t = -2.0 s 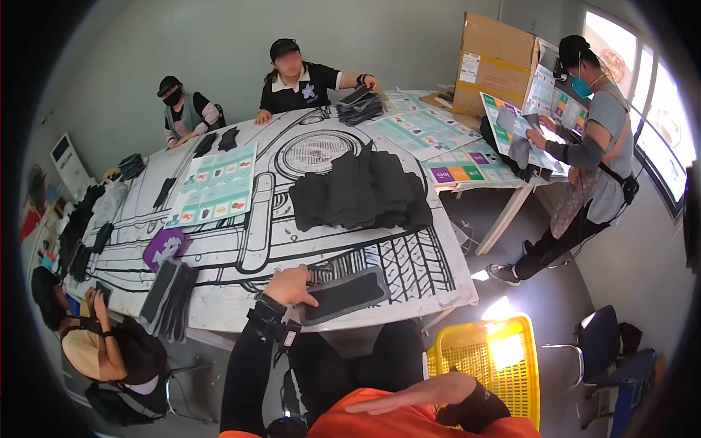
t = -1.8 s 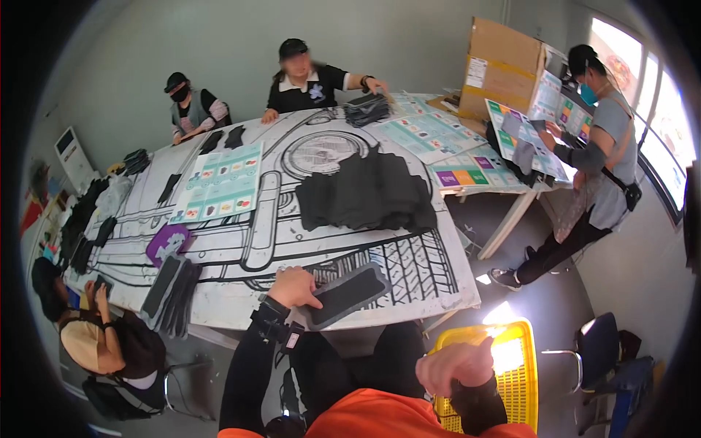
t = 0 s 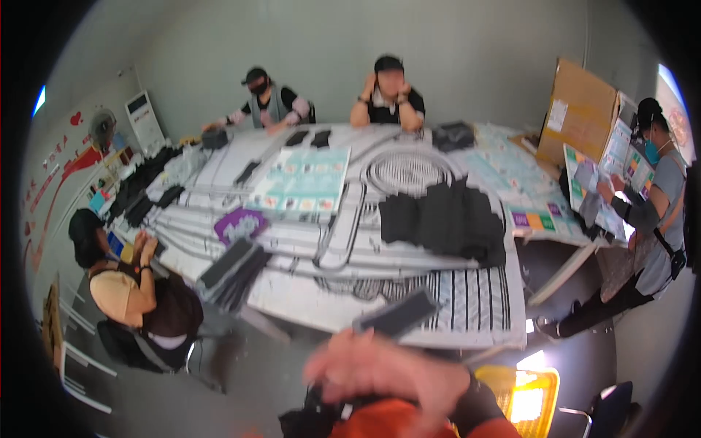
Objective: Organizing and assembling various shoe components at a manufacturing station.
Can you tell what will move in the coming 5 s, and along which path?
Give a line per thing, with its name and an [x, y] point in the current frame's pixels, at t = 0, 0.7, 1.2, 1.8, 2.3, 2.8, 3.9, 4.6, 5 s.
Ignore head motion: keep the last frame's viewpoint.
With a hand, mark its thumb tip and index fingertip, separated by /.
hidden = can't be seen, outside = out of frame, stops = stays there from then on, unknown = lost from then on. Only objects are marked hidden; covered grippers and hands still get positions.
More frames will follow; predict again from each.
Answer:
grey pad with black panel: [399, 314] [351, 304] [251, 245] [241, 257] stops
left hand: [381, 347]/[374, 344] [321, 320]/[316, 317] [225, 266]/[221, 260] [205, 275]/[196, 272] [353, 300]/[353, 291] [362, 290]/[359, 282] [362, 297]/[364, 290] [360, 296]/[362, 290] [364, 286]/[362, 277]
right hand: [373, 416]/[336, 339] [412, 422]/[468, 327] [435, 312]/[436, 290] [469, 315]/[465, 307] [485, 321]/[485, 312] [485, 322]/[484, 316] [479, 320]/[479, 318] [477, 321]/[477, 318] [481, 317]/[483, 313]

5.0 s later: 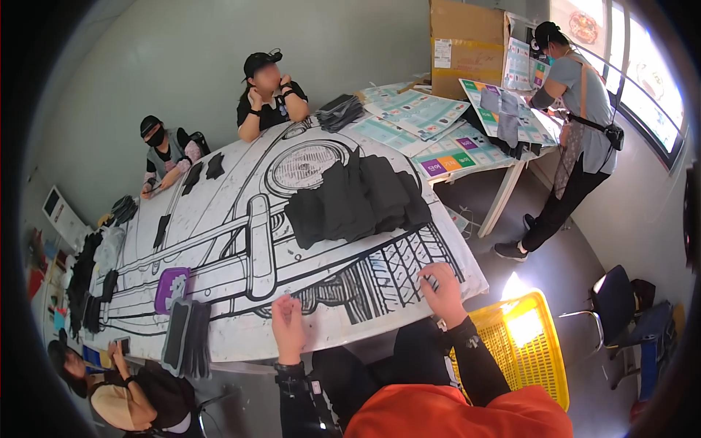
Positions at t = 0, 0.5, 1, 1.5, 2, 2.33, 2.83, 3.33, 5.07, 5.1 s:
left hand: [297, 303]/[291, 295] [387, 361]/[391, 343] [392, 367]/[371, 367] [343, 276]/[315, 242] [362, 222]/[354, 189] [360, 214]/[348, 185] [352, 241]/[326, 202] [313, 306]/[300, 293] [301, 310]/[293, 297] [301, 309]/[294, 296]
right hand: [424, 282]/[423, 277] [423, 278]/[423, 263] [455, 289]/[429, 281] [433, 246]/[421, 241] [389, 191]/[404, 174] [378, 193]/[380, 174] [373, 167]/[376, 158] [351, 163]/[355, 162] [407, 189]/[415, 179] [408, 188]/[416, 179]

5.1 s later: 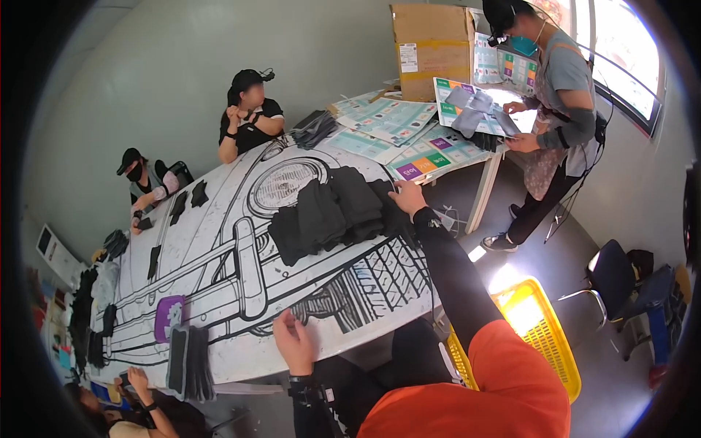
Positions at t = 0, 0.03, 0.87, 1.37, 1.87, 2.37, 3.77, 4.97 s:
left hand: [296, 323]/[287, 311] [297, 322]/[288, 310] [273, 268]/[271, 266] [300, 232]/[288, 239] [300, 233]/[284, 232] [292, 298]/[272, 287] [291, 317]/[290, 312] [294, 321]/[292, 318]
right hand: [390, 194]/[396, 183] [390, 193]/[398, 183] [403, 196]/[410, 196] [396, 210]/[397, 198] [398, 196]/[394, 192] [351, 198]/[363, 175] [636, 282]/[646, 226] [436, 269]/[434, 249]

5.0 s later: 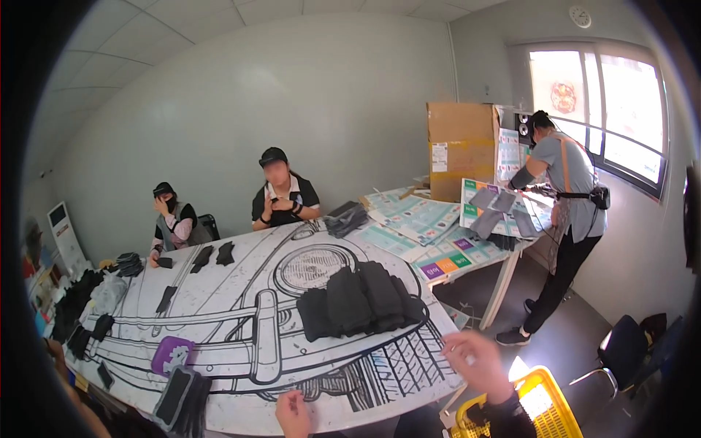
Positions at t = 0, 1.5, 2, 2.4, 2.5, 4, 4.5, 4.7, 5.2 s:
colorful printed board carrying grey pieces: [502, 210] [502, 210] [502, 210] [502, 210] [502, 210] [502, 210] [279, 298] [281, 293] [250, 305]
left hand: [298, 396]/[297, 393] [295, 397]/[293, 398] [304, 401]/[300, 397] [310, 389]/[309, 384] [311, 388]/[310, 384] [301, 398]/[298, 392] [285, 359]/[275, 350] [265, 344]/[263, 344] [219, 355]/[212, 340]
right hand: [448, 359]/[447, 342] [417, 377]/[418, 377] [425, 376]/[425, 372] [425, 364]/[423, 361] [422, 363]/[420, 360] [384, 416]/[369, 399] [402, 395]/[394, 385] [407, 394]/[400, 385] [393, 407]/[390, 367]

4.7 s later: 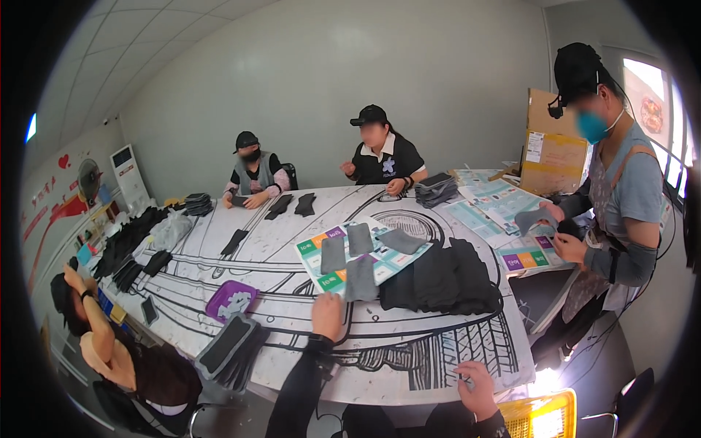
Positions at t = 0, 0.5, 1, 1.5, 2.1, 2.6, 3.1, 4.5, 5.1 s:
colorful printed board carrying grey pieces: [361, 254] [324, 261] stops
grey felt piece: [533, 220] [533, 220] [533, 220] [586, 296] [582, 289] [521, 346] [477, 381] [421, 382] [416, 377]
left hand: [334, 303]/[332, 302] [281, 306]/[277, 290] [299, 310]/[294, 293] [338, 351]/[337, 342] [381, 364]/[381, 353] [420, 397]/[431, 367] outside [374, 368]/[373, 366] [368, 373]/[369, 361]
right hand: [460, 382]/[457, 372] [461, 395]/[477, 355] [498, 347]/[498, 332] [564, 306]/[593, 309] [567, 295]/[580, 293] [506, 348]/[512, 333] [462, 380]/[462, 366] [444, 381]/[442, 373] [446, 362]/[448, 352]

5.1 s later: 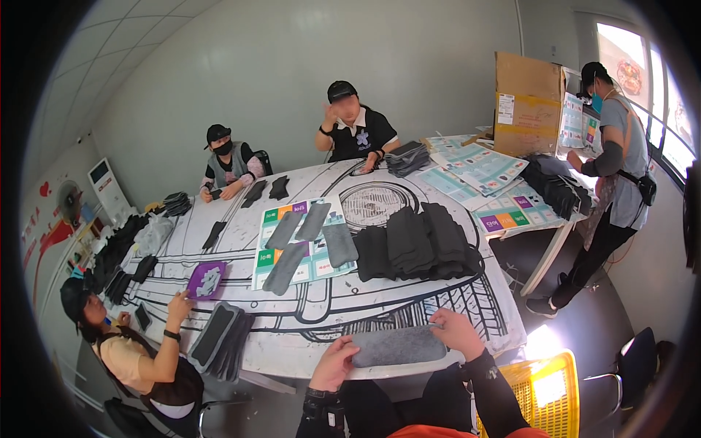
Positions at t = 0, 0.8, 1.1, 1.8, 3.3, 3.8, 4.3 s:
left hand: [356, 347]/[356, 335] [342, 344]/[346, 339] [343, 348]/[349, 346] [346, 349]/[353, 347] [339, 347]/[346, 346] [345, 343]/[344, 341] [335, 345]/[338, 339]
right hand: [433, 330]/[435, 320] [430, 327]/[430, 319] [430, 326]/[430, 317] [429, 323]/[430, 315] [454, 290]/[455, 285] [451, 244]/[464, 236] [455, 236]/[462, 229]

